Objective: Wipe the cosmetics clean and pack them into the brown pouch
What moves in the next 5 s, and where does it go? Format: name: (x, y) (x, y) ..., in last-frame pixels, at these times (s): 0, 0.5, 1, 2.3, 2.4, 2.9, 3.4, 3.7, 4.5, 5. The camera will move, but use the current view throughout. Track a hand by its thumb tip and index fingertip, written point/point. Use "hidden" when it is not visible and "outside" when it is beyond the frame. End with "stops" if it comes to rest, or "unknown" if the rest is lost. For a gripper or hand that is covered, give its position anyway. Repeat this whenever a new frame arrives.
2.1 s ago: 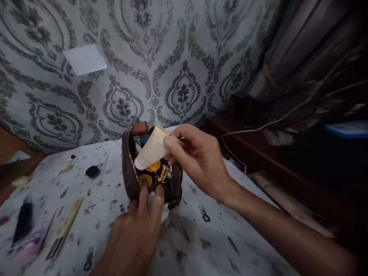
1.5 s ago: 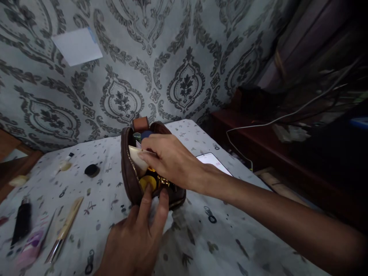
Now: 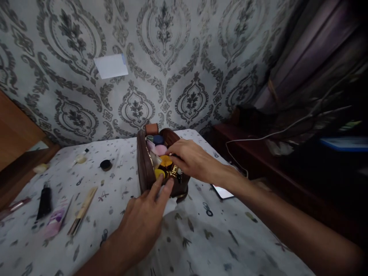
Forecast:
white wipe: (170, 207) (152, 241) (152, 239) (150, 239) (150, 238) (150, 233) (90, 202) (90, 196) (86, 191) (109, 166)
left hand: (147, 211)/(170, 181) (133, 246)/(156, 215) (136, 245)/(156, 219) (136, 245)/(158, 225) (137, 243)/(157, 224) (137, 244)/(156, 223) (81, 213)/(87, 195) (83, 213)/(87, 205) (82, 194)/(87, 183) (108, 168)/(110, 161)
right hand: (171, 156)/(164, 157) (174, 172)/(164, 166) (164, 169)/(162, 170) (162, 167)/(159, 169) (158, 170)/(158, 172) (165, 160)/(161, 156) (112, 234)/(107, 234) (82, 236)/(86, 225) (88, 240)/(90, 227) (91, 238)/(92, 226)

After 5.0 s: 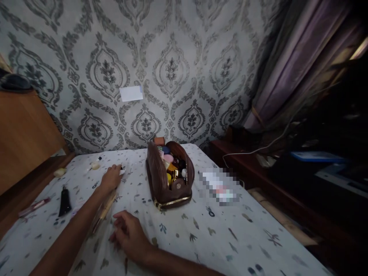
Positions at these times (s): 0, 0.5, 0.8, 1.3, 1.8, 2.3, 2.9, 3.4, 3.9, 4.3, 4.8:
white wipe: (122, 172) (124, 192) (126, 197) (125, 197) (115, 191) (37, 206) (63, 199) (79, 208) (115, 220) (113, 217) (99, 222)
pink and white tube: (78, 214) (78, 214) (78, 214) (78, 214) (78, 214) (78, 214) (78, 214) (84, 203) (119, 215) (120, 247) (117, 231)
small black round jar: (120, 167) hidden hidden hidden (121, 200) stops
left hand: (121, 173)/(122, 167) (125, 190)/(123, 186) (128, 198)/(124, 193) (126, 196)/(122, 192) (109, 193)/(116, 182) (33, 212)/(39, 204) (64, 199)/(64, 202) (86, 206)/(80, 201) (119, 221)/(117, 201) (120, 209)/(120, 203) (107, 196)/(110, 205)
right hand: (111, 230)/(111, 221) (128, 202)/(128, 197) (125, 205)/(128, 197) (122, 208)/(128, 198) (120, 209)/(125, 199) (121, 208)/(125, 200) (121, 209)/(125, 201) (117, 217)/(118, 207) (122, 217)/(113, 209) (123, 234)/(106, 236) (121, 234)/(126, 225)

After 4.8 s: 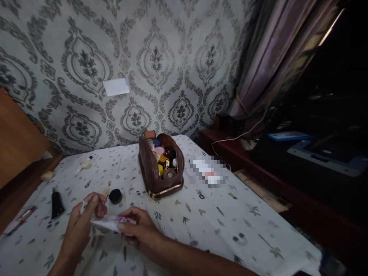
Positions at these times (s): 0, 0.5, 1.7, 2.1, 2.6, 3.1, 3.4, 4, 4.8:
white wipe: (92, 219) (117, 232) (114, 220) (112, 237) (99, 214) (114, 225) (104, 233) (94, 230) (98, 222)
pink and white tube: (112, 224) (128, 209) (125, 214) (121, 214) (119, 199) (112, 201) (108, 217) (103, 228) (106, 238)
left hand: (99, 193)/(102, 201) (123, 210)/(123, 204) (124, 211)/(127, 203) (122, 214)/(118, 220) (91, 195)/(104, 191) (116, 205)/(121, 203) (104, 202)/(113, 195) (95, 199)/(100, 206) (103, 210)/(105, 210)
right hand: (115, 226)/(121, 218) (128, 203)/(129, 197) (119, 217)/(129, 206) (126, 204)/(128, 195) (131, 200)/(136, 197) (118, 216)/(123, 214) (118, 218)/(116, 230) (104, 254)/(116, 238) (101, 263)/(114, 247)

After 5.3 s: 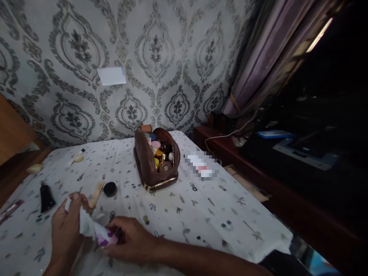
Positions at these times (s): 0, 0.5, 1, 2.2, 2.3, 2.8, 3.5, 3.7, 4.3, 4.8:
white wipe: (83, 221) (75, 214) (78, 216) (105, 176) (107, 173) (96, 174) (109, 178) (110, 178) (93, 180) (105, 180)
pink and white tube: (101, 234) (122, 181) (162, 128) (118, 162) (117, 167) (115, 178) (123, 177) (122, 179) (117, 185) (162, 126)
left hand: (82, 192)/(84, 204) (73, 191)/(73, 200) (81, 193)/(79, 199) unknown
right hand: (95, 263)/(103, 237) (125, 197)/(126, 191) (162, 134)/(165, 130) (114, 182)/(113, 166) (113, 187)/(111, 171) (117, 188)/(117, 175) (125, 183)/(123, 174) (124, 185)/(122, 179) (118, 199)/(118, 187) (165, 132)/(166, 133)

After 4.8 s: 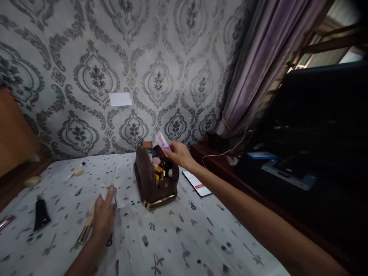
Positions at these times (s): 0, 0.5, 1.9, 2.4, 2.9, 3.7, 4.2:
white wipe: (108, 194) (110, 196) (112, 197) (112, 197) (113, 196) (123, 201) hidden
pink and white tube: (163, 144) (157, 150) (159, 154) (161, 157) stops
left hand: (116, 185)/(116, 187) (119, 187)/(117, 188) (121, 187)/(121, 188) (121, 188)/(121, 188) (121, 190)/(121, 190) (122, 208)/(122, 193) unknown
right hand: (166, 150)/(167, 150) (158, 154)/(158, 145) (161, 149)/(160, 145) (162, 150)/(163, 155) (164, 146)/(163, 157) (173, 149)/(165, 158) (182, 166)/(175, 163)

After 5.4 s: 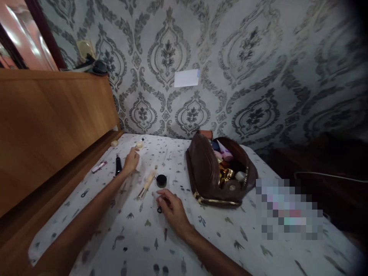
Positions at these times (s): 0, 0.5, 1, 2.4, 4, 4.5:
white wipe: (138, 164) hidden hidden (153, 198) hidden (157, 202)
small cream round jar: (139, 145) hidden hidden (163, 192) (166, 195) (170, 199)
left hand: (138, 153)/(140, 151) (141, 147)/(143, 139) unknown
right hand: (159, 197)/(155, 195) (160, 199)/(154, 199) (162, 199)/(157, 194) (159, 195)/(158, 181) (158, 200)/(160, 183) (171, 208)/(170, 189)

